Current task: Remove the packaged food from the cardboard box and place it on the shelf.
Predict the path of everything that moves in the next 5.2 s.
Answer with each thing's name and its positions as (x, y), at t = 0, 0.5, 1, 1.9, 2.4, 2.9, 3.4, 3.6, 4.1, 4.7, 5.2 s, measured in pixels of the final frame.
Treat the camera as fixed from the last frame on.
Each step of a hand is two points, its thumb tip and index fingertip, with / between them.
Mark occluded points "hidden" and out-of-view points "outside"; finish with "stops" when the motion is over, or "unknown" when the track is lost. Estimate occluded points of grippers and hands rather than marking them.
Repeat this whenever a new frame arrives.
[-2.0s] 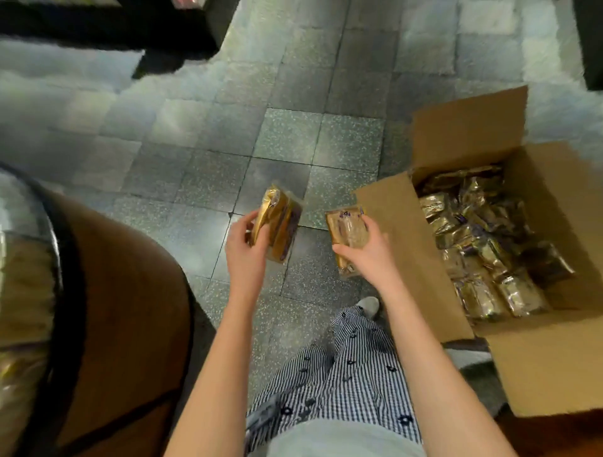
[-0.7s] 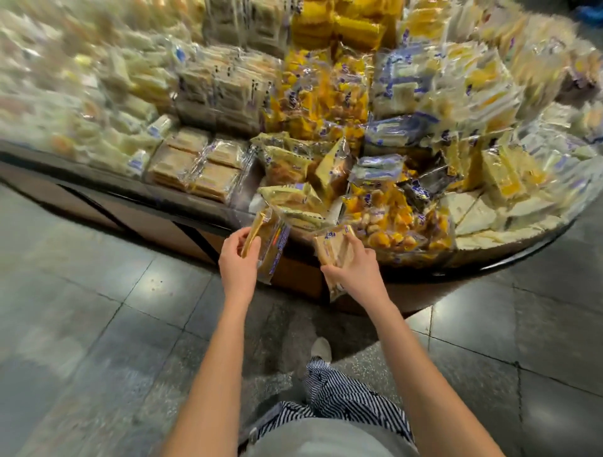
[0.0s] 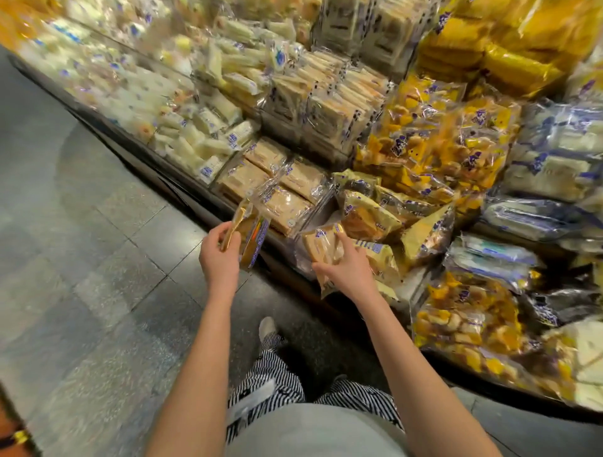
clear-wrapped toast packet: (247, 234) (210, 165) (228, 130) (264, 155) (262, 150) (266, 150) (264, 148) (264, 148) hidden hidden hidden
clear-wrapped toast packet: (324, 253) (271, 198) (280, 204) (281, 205) (281, 205) (281, 205) (281, 205) (281, 205) hidden hidden hidden
left hand: (234, 235)/(233, 224) (201, 161)/(200, 152) (220, 131)/(222, 123) (255, 170)/(264, 169) (274, 163)/(281, 150) (279, 160)/(284, 145) (326, 144)/(330, 134) (377, 171)/(385, 157) outside outside unknown
right hand: (311, 262)/(337, 230) (265, 211)/(280, 186) (256, 195)/(276, 183) (302, 165)/(310, 169) (301, 166)/(307, 169) (306, 166)/(313, 165) (348, 183)/(362, 173) (402, 226)/(419, 216) outside outside unknown

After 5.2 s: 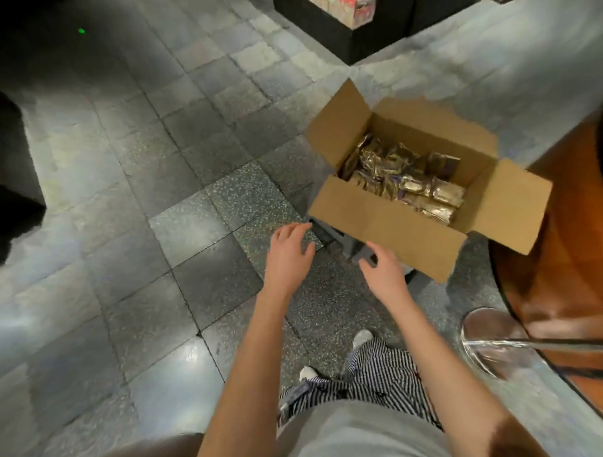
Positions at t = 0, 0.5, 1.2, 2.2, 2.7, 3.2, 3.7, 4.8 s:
clear-wrapped toast packet: hidden (372, 192) (372, 192) (377, 190) (379, 152) (369, 121) (315, 141) outside
clear-wrapped toast packet: hidden (403, 207) (403, 207) (401, 205) (411, 179) (420, 128) (367, 127) outside
left hand: (310, 240)/(307, 221) (366, 167)/(365, 157) (381, 177)/(381, 172) (378, 193)/(379, 189) (373, 152)/(379, 147) (359, 119)/(367, 107) (308, 148)/(307, 127) outside
right hand: (361, 257)/(368, 240) (408, 183)/(412, 175) (411, 195)/(419, 193) (398, 206)/(402, 188) (418, 178)/(427, 163) (434, 125)/(440, 115) (378, 122)/(369, 105) outside

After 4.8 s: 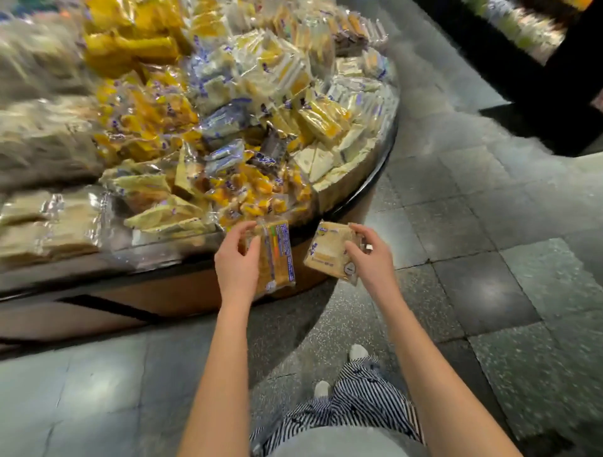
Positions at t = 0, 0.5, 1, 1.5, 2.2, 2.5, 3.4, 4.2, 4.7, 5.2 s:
clear-wrapped toast packet: (269, 256) (103, 273) (4, 248) outside outside outside outside (5, 243) outside outside
clear-wrapped toast packet: (334, 252) (181, 236) (84, 209) (49, 197) (68, 200) stops
left hand: (256, 237)/(257, 223) (91, 265)/(66, 251) outside outside outside outside outside (25, 236)/(20, 216) outside outside
right hand: (348, 244)/(345, 226) (185, 222)/(179, 208) (90, 195)/(81, 185) (58, 185)/(56, 175) (57, 206)/(74, 190) (53, 199)/(69, 187) (44, 224)/(57, 219) (42, 230)/(58, 223) (40, 229)/(58, 222) (38, 233)/(51, 228)

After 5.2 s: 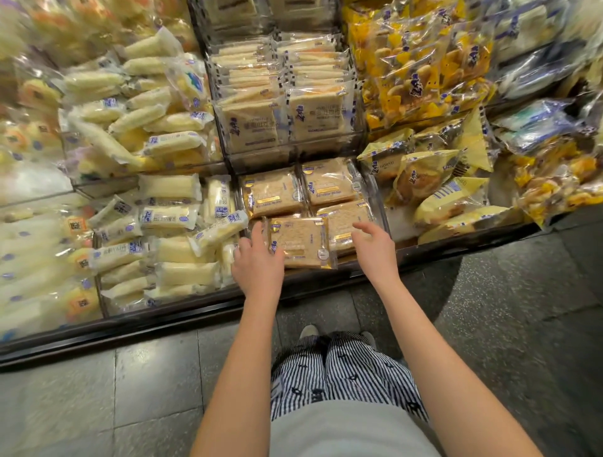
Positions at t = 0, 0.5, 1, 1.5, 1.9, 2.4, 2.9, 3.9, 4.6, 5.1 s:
clear-wrapped toast packet: (299, 242) (285, 236) (282, 238) stops
left hand: (276, 244)/(255, 223) (306, 244)/(293, 219) (293, 237)/(281, 217) (411, 203)/(411, 184) outside outside outside outside outside outside
right hand: (356, 230)/(353, 222) (353, 235)/(356, 218) (350, 231)/(356, 214) (457, 242)/(466, 232) outside outside outside outside outside outside

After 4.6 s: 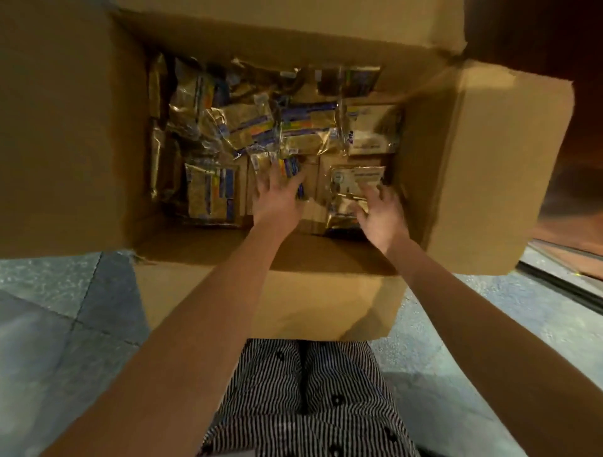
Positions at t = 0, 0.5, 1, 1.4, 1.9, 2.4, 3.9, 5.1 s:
clear-wrapped toast packet: (277, 173) (277, 173) (277, 179) (254, 185) (189, 263) outside outside outside
clear-wrapped toast packet: (347, 211) (340, 213) (336, 209) (335, 208) (313, 271) outside outside outside
left hand: (301, 203)/(300, 169) (289, 214)/(293, 188) (292, 213)/(299, 184) (277, 201)/(268, 174) (165, 276)/(142, 241) outside outside outside
right hand: (354, 203)/(363, 180) (340, 209)/(340, 182) (347, 205)/(335, 177) (350, 202)/(344, 167) (333, 255)/(321, 185) outside outside outside

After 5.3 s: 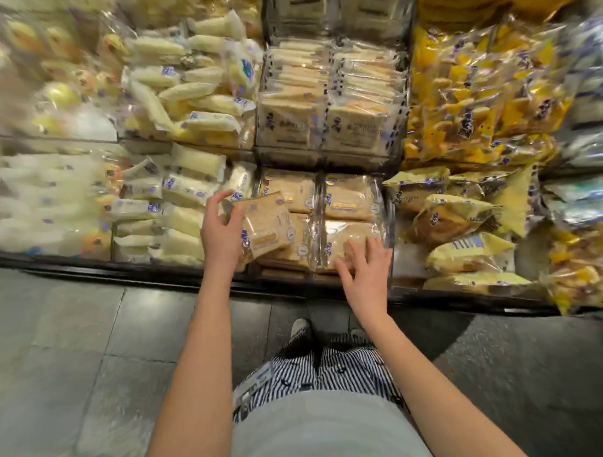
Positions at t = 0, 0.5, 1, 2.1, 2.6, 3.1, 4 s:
clear-wrapped toast packet: (263, 227) (280, 192) (284, 185) (355, 204) hidden hidden hidden
left hand: (241, 202)/(237, 191) (271, 169)/(260, 149) (319, 202)/(309, 178) (601, 267)/outside outside outside outside
right hand: (339, 259)/(348, 243) (340, 228)/(351, 217) (365, 197)/(374, 187) outside outside outside outside

